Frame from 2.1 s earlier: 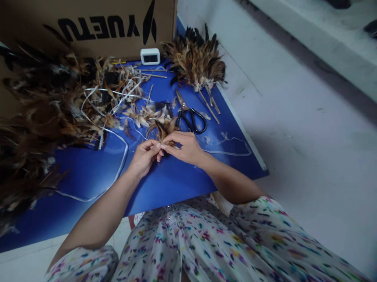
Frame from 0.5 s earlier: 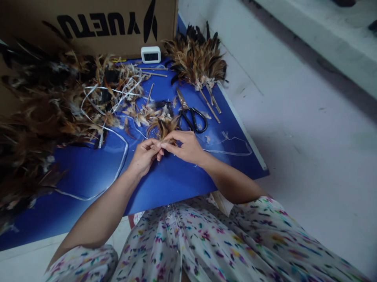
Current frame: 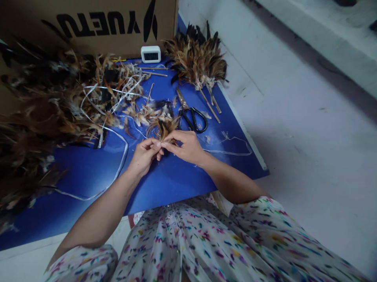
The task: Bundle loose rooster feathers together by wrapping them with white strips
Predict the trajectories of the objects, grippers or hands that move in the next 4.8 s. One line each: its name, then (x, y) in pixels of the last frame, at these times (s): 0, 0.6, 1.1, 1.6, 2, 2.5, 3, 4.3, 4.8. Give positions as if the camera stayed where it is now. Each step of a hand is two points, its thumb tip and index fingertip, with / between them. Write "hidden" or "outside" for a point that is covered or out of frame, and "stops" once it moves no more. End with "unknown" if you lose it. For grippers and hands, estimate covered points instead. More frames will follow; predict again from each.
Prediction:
small bunch of brown rooster feathers: (166, 128) (166, 129) (166, 129) (166, 129) (167, 130) (165, 133) (163, 135) (142, 121) (143, 122)
left hand: (164, 144)/(161, 148) (164, 144)/(161, 149) (165, 144)/(162, 148) (165, 145)/(162, 148) (164, 145)/(162, 148) (164, 144)/(161, 148) (161, 146)/(158, 153) (145, 130)/(140, 138) (145, 128)/(142, 136)
right hand: (162, 144)/(163, 145) (162, 144)/(163, 145) (162, 144)/(164, 145) (161, 146)/(164, 147) (161, 145)/(164, 146) (167, 134)/(171, 139) (171, 127)/(173, 133) (236, 120)/(236, 120) (231, 135)/(229, 134)

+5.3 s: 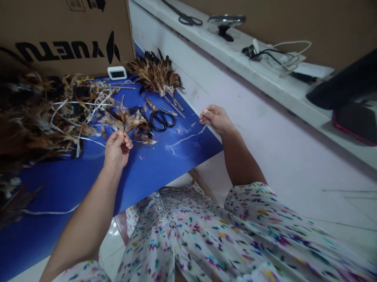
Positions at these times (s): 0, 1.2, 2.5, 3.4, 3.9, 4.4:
small bunch of brown rooster feathers: (123, 123) (140, 130) (143, 132) (144, 130) (143, 134) (150, 137)
short white tying strip: (190, 136) (153, 151) (153, 156) (154, 156) (161, 154) (162, 153)
left hand: (126, 129)/(123, 136) (139, 136)/(137, 142) (143, 137)/(139, 143) (140, 137)/(139, 144) (143, 143)/(145, 146) (144, 140)/(144, 146)
right hand: (199, 109)/(204, 113) (147, 133)/(145, 130) (147, 140)/(147, 141) (149, 143)/(148, 145) (149, 135)/(149, 139) (146, 135)/(147, 136)

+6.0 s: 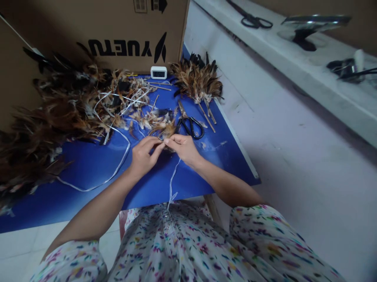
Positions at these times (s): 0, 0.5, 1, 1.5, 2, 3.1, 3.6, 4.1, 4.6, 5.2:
small bunch of brown rooster feathers: (169, 135) (169, 136) (169, 138) (171, 146) (169, 145) (173, 151) (173, 151) (174, 151) (174, 151) (170, 151)
short white tying strip: (173, 175) (174, 174) (176, 175) (181, 175) (187, 170) (190, 168) (193, 169) (192, 170) (194, 170) (198, 174)
left hand: (162, 145)/(162, 145) (164, 143)/(161, 143) (164, 146)/(162, 146) (165, 148)/(164, 149) (167, 148)/(163, 149) (173, 154)/(168, 154) (171, 152)/(166, 152) (171, 153)/(166, 151) (171, 152)/(165, 151) (170, 155)/(163, 150)
right hand: (163, 140)/(167, 147) (163, 141)/(168, 149) (161, 143)/(166, 149) (163, 148)/(169, 152) (173, 148)/(169, 150) (175, 144)/(170, 148) (171, 152)/(170, 153) (170, 152)/(171, 153) (172, 150)/(171, 153) (170, 152)/(168, 155)

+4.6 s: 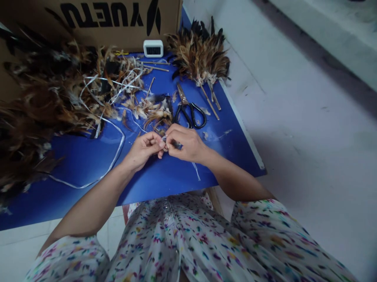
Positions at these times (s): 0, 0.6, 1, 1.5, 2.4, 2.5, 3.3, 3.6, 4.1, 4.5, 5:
left hand: (168, 145)/(162, 144) (167, 148)/(159, 143) (167, 145)/(158, 141) (165, 143)/(157, 140) (157, 140)/(153, 140) (158, 140)/(153, 140) (159, 141)/(151, 139) (160, 141)/(151, 140) (160, 140)/(151, 138) (160, 136)/(147, 135) (158, 135)/(147, 133)
right hand: (169, 143)/(168, 146) (167, 145)/(165, 148) (167, 145)/(166, 143) (162, 143)/(165, 144) (163, 134)/(163, 138) (161, 137)/(161, 138) (161, 139)/(161, 140) (161, 140)/(163, 141) (161, 141)/(165, 142) (167, 141)/(168, 141) (164, 140)/(166, 140)

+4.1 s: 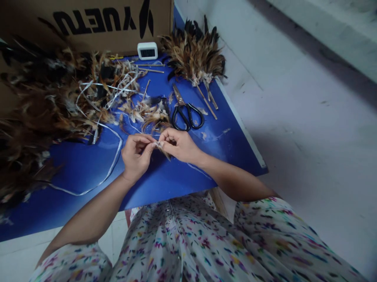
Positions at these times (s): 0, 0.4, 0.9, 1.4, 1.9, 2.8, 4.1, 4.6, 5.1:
small bunch of brown rooster feathers: (166, 148) (164, 148) (164, 147) (166, 143) (157, 148) (146, 128) (119, 118) (123, 114) (130, 118)
short white tying strip: (190, 164) (195, 165) (190, 162) (191, 161) (180, 157) (171, 160) (152, 155) stops
black-handled scissors: (184, 108) (184, 108) (184, 108) (184, 108) (182, 108) (185, 112) (162, 169) (160, 164) (164, 161)
left hand: (157, 143)/(147, 142) (157, 140)/(144, 139) (155, 138)/(144, 137) (159, 139)/(154, 133) (159, 142)/(150, 134) (153, 137)/(148, 133) (128, 125)/(129, 125) (134, 127)/(134, 130) (140, 130)/(139, 132)
right hand: (158, 144)/(162, 145) (164, 144)/(166, 144) (161, 143)/(163, 143) (161, 138)/(165, 141) (184, 121)/(188, 111) (187, 119)/(192, 109) (166, 176)/(167, 163) (160, 167)/(165, 160) (162, 162)/(166, 160)

